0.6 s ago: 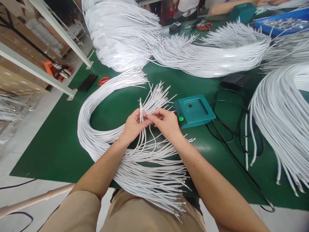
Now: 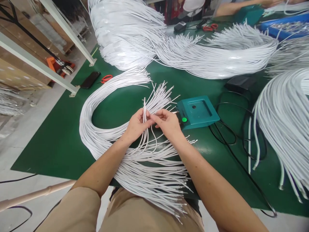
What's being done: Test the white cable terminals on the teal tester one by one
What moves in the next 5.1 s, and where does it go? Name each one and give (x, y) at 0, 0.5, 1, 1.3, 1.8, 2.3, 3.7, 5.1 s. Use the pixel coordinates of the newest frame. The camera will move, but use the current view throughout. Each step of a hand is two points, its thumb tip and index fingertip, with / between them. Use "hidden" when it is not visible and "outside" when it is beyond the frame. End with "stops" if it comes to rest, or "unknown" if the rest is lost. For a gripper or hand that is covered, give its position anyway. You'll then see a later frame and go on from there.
left hand: (155, 120)/(148, 117) (155, 119)/(148, 117) (155, 118)/(146, 118) (153, 119)/(154, 110) (154, 118)/(154, 111) (155, 118)/(154, 112) (153, 122)/(154, 116) (157, 120)/(157, 112)
right hand: (151, 114)/(154, 117) (154, 114)/(156, 116) (152, 114)/(153, 115) (154, 113)/(154, 116) (158, 115)/(157, 117) (170, 114)/(166, 115) (151, 140)/(149, 143) (157, 114)/(157, 118)

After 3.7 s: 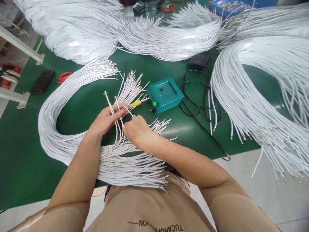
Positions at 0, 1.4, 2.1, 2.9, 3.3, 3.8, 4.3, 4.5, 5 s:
small bunch of white cables: (117, 125) (118, 121) (120, 121) (121, 119) (120, 120) (121, 121) (122, 122) (123, 122) (115, 121)
left hand: (125, 111)/(127, 106) (128, 108)/(128, 100) (130, 108)/(121, 107) (128, 107)/(126, 101) (128, 108)/(127, 102) (129, 107)/(127, 101) (130, 108)/(127, 103) (130, 108)/(127, 104) (123, 107)/(120, 102)
right hand: (129, 130)/(129, 133) (125, 102)/(127, 106) (123, 98)/(125, 103) (132, 101)/(130, 106) (130, 104)/(131, 109) (143, 100)/(141, 102) (142, 99)/(140, 100) (143, 94)/(142, 90) (125, 118)/(125, 119)

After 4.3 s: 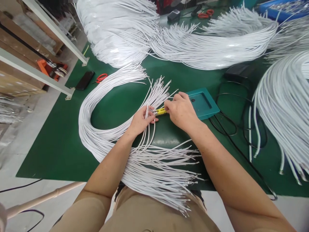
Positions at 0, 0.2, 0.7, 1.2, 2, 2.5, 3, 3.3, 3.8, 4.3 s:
left hand: (157, 116)/(154, 110) (157, 116)/(154, 111) (151, 115)/(149, 108) (151, 114)/(152, 109) (155, 125)/(148, 118) (155, 120)/(146, 118) (154, 120)/(154, 110) (154, 121)/(158, 112) (153, 119)/(155, 109) (154, 119)/(154, 109)
right hand: (170, 108)/(167, 109) (172, 104)/(171, 100) (152, 126)/(151, 126) (148, 134)/(152, 138) (151, 117)/(155, 118) (156, 113)/(158, 117) (155, 114)/(155, 114) (156, 115)/(157, 115) (154, 110)/(154, 113) (164, 110)/(163, 109)

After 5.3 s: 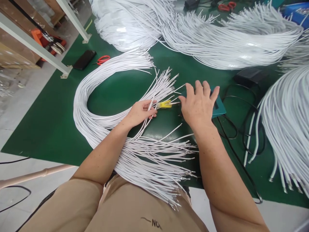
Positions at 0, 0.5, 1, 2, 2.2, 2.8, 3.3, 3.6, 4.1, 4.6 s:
left hand: (157, 112)/(157, 103) (153, 108)/(154, 103) (155, 110)/(157, 103) (158, 114)/(148, 111) (158, 113)/(148, 110) (158, 111)/(148, 111) (158, 110)/(151, 108) (157, 110)/(160, 97) (158, 108)/(158, 100) (159, 111)/(161, 101)
right hand: (182, 95)/(184, 85) (146, 123)/(145, 123) unknown

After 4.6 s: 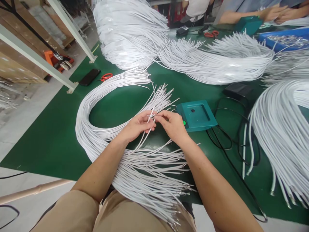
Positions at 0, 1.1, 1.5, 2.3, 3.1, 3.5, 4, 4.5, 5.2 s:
left hand: (155, 124)/(157, 114) (155, 124)/(153, 116) (152, 121)/(151, 113) (157, 126)/(159, 121) (155, 123)/(155, 116) (156, 121)/(156, 123) (156, 122)/(156, 125) (155, 122)/(157, 111) (154, 123)/(157, 113)
right hand: (155, 116)/(155, 122) (170, 113)/(167, 109) (172, 110)/(172, 103) (157, 114)/(159, 115) (157, 113)/(158, 118) (158, 113)/(158, 118) (156, 116)/(156, 113) (154, 116)/(156, 118) (155, 117)/(155, 122)

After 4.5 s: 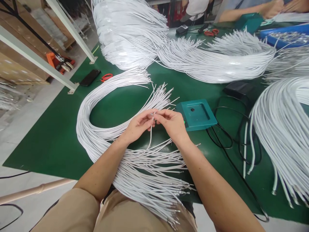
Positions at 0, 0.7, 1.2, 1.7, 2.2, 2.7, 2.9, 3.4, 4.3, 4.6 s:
small bunch of white cables: (151, 130) (149, 131) (150, 131) (150, 131) (149, 132) (148, 131) (151, 137) (158, 162) hidden hidden
left hand: (154, 121)/(157, 111) (153, 122)/(156, 112) (153, 121)/(154, 112) (153, 122)/(154, 113) (153, 122)/(153, 115) (151, 122)/(152, 115) (153, 125)/(152, 121) (170, 158)/(168, 147) (172, 180)/(165, 196) (176, 187)/(169, 195)
right hand: (153, 115)/(155, 118) (154, 116)/(154, 121) (167, 116)/(164, 115) (168, 116)/(165, 117) (176, 109)/(178, 100) (220, 114)/(216, 109) (221, 118)/(215, 116) (221, 119)/(214, 117) stops

